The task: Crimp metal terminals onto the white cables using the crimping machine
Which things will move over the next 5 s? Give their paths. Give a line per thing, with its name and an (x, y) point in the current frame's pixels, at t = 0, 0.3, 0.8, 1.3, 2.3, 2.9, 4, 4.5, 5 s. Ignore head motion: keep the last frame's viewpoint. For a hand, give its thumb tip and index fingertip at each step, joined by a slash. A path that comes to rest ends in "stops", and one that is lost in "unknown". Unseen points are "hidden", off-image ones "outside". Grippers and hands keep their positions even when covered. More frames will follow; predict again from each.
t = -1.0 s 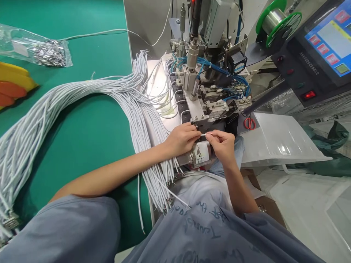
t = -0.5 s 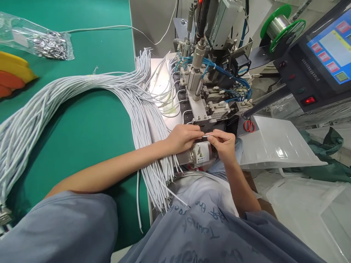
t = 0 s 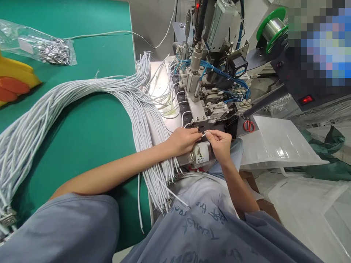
white cable: (203, 135) (200, 134) (201, 134) (201, 133) (201, 133) (198, 135) hidden (188, 124) (188, 124)
white cable: hidden hidden hidden hidden hidden hidden (177, 159) (192, 161) (207, 139)
left hand: (198, 136)/(199, 138) (190, 137)/(194, 138) (189, 138)/(199, 136) (190, 139)/(199, 136) (192, 138)/(198, 135) (186, 138)/(186, 142) (182, 131)/(184, 133) (206, 143)/(203, 146) (203, 139)/(205, 141)
right hand: (207, 133)/(204, 133) (206, 132)/(204, 133) (203, 132)/(203, 134) (204, 132)/(203, 134) (203, 133)/(203, 135) (203, 130)/(204, 136) (180, 170)/(178, 165) (197, 165)/(194, 162) (207, 140)/(207, 138)

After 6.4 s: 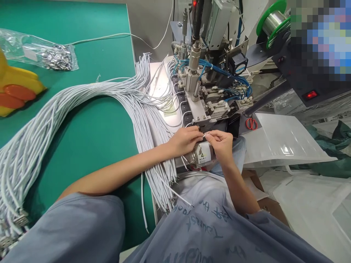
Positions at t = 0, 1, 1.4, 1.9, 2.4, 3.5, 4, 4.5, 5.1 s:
white cable: (204, 136) (204, 135) (202, 132) (202, 132) (202, 132) hidden (186, 112) stops
white cable: hidden hidden hidden hidden hidden (179, 152) (185, 160) (208, 139) (204, 131)
left hand: (201, 136)/(204, 139) (202, 137)/(204, 139) (194, 135)/(198, 134) (190, 137)/(200, 134) (193, 137)/(199, 133) (190, 129)/(185, 135) (203, 136)/(209, 135) (202, 135)/(207, 129) (199, 132)/(204, 133)
right hand: (205, 135)/(204, 136) (206, 133)/(204, 134) (206, 132)/(205, 133) (204, 131)/(204, 135) (204, 131)/(204, 134) (182, 157)/(177, 153) (189, 154)/(187, 150) (203, 139)/(202, 134) (207, 130)/(206, 127)

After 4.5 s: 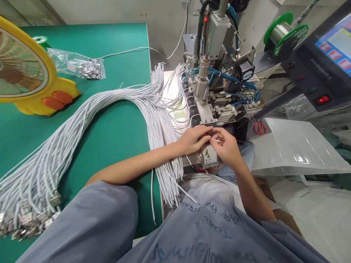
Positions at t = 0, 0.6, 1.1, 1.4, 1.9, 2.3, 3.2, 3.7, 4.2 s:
white cable: (215, 140) (211, 132) (211, 131) (211, 132) (212, 135) (211, 133) (210, 134) (210, 133) (206, 135)
left hand: (209, 136)/(214, 131) (206, 133)/(211, 134) (207, 134)/(211, 135) (208, 135)/(211, 136) (203, 134)/(210, 137) (207, 136)/(209, 137) (201, 139)/(206, 136) (202, 139)/(206, 136) (194, 139)/(194, 144)
right hand: (210, 140)/(209, 136) (214, 131)/(213, 129) (214, 131)/(212, 134) (213, 131)/(211, 136) (214, 136)/(213, 139) (214, 132)/(211, 133) (212, 134)/(211, 136) stops

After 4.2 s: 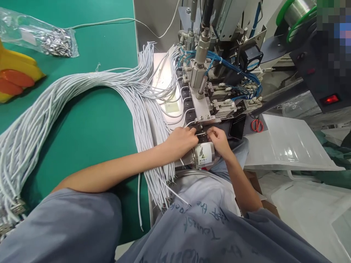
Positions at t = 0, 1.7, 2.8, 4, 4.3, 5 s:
white cable: (201, 134) (190, 110) stops
white cable: hidden (204, 166) (206, 137) (205, 135) (206, 134) (206, 132)
left hand: (187, 137)/(188, 142) (211, 152)/(211, 153) (206, 137)/(206, 139) (203, 134)/(203, 136) (201, 135)/(202, 136) (196, 135)/(203, 134)
right hand: (207, 130)/(207, 135) (191, 156)/(185, 154) (206, 135)/(206, 138) (207, 136)/(206, 138) (209, 133)/(206, 135) (208, 132)/(209, 135)

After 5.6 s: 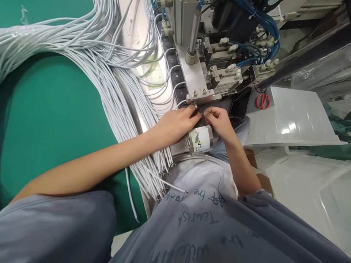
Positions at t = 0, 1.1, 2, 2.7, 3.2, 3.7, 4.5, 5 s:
white cable: (201, 115) hidden (177, 84) stops
white cable: hidden (176, 153) (205, 126) (200, 121) (197, 120) (203, 122) (199, 115) (199, 115)
left hand: (189, 122)/(198, 115) (171, 113)/(175, 113) (202, 126)/(206, 125) (199, 120)/(198, 125) (198, 119)/(190, 124) (190, 117)/(199, 121) (189, 117)/(191, 122) (190, 120)/(195, 120)
right hand: (202, 112)/(205, 118) (187, 153)/(185, 150) (208, 125)/(210, 120) (204, 120)/(201, 122) (202, 119)/(198, 125) (205, 123)/(203, 125) (204, 115)/(203, 117) (203, 116)/(204, 118)

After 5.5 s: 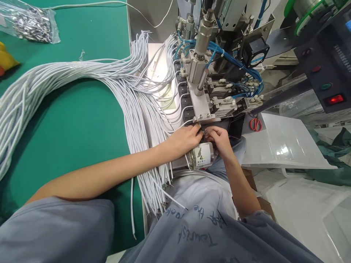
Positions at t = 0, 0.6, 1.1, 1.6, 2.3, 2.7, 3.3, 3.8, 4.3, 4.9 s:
white cable: (203, 131) (199, 133) (194, 120) (188, 107) stops
white cable: hidden hidden (189, 159) (197, 158) (205, 135) (206, 136) (208, 137) (207, 132) stops
left hand: (194, 136)/(198, 134) (182, 134)/(184, 139) (194, 137)/(200, 140) (200, 144)/(202, 146) (204, 137)/(205, 140) (205, 137)/(203, 138) (199, 134)/(202, 137) (199, 136)/(201, 135) (192, 135)/(201, 131) (194, 137)/(200, 133)
right hand: (206, 130)/(205, 132) (210, 128)/(212, 135) (189, 168)/(188, 161) (194, 166)/(190, 164) (206, 136)/(205, 137) (209, 136)/(208, 142) (208, 140)/(207, 141) (209, 132)/(206, 133) (206, 130)/(207, 134) (205, 128)/(206, 132)

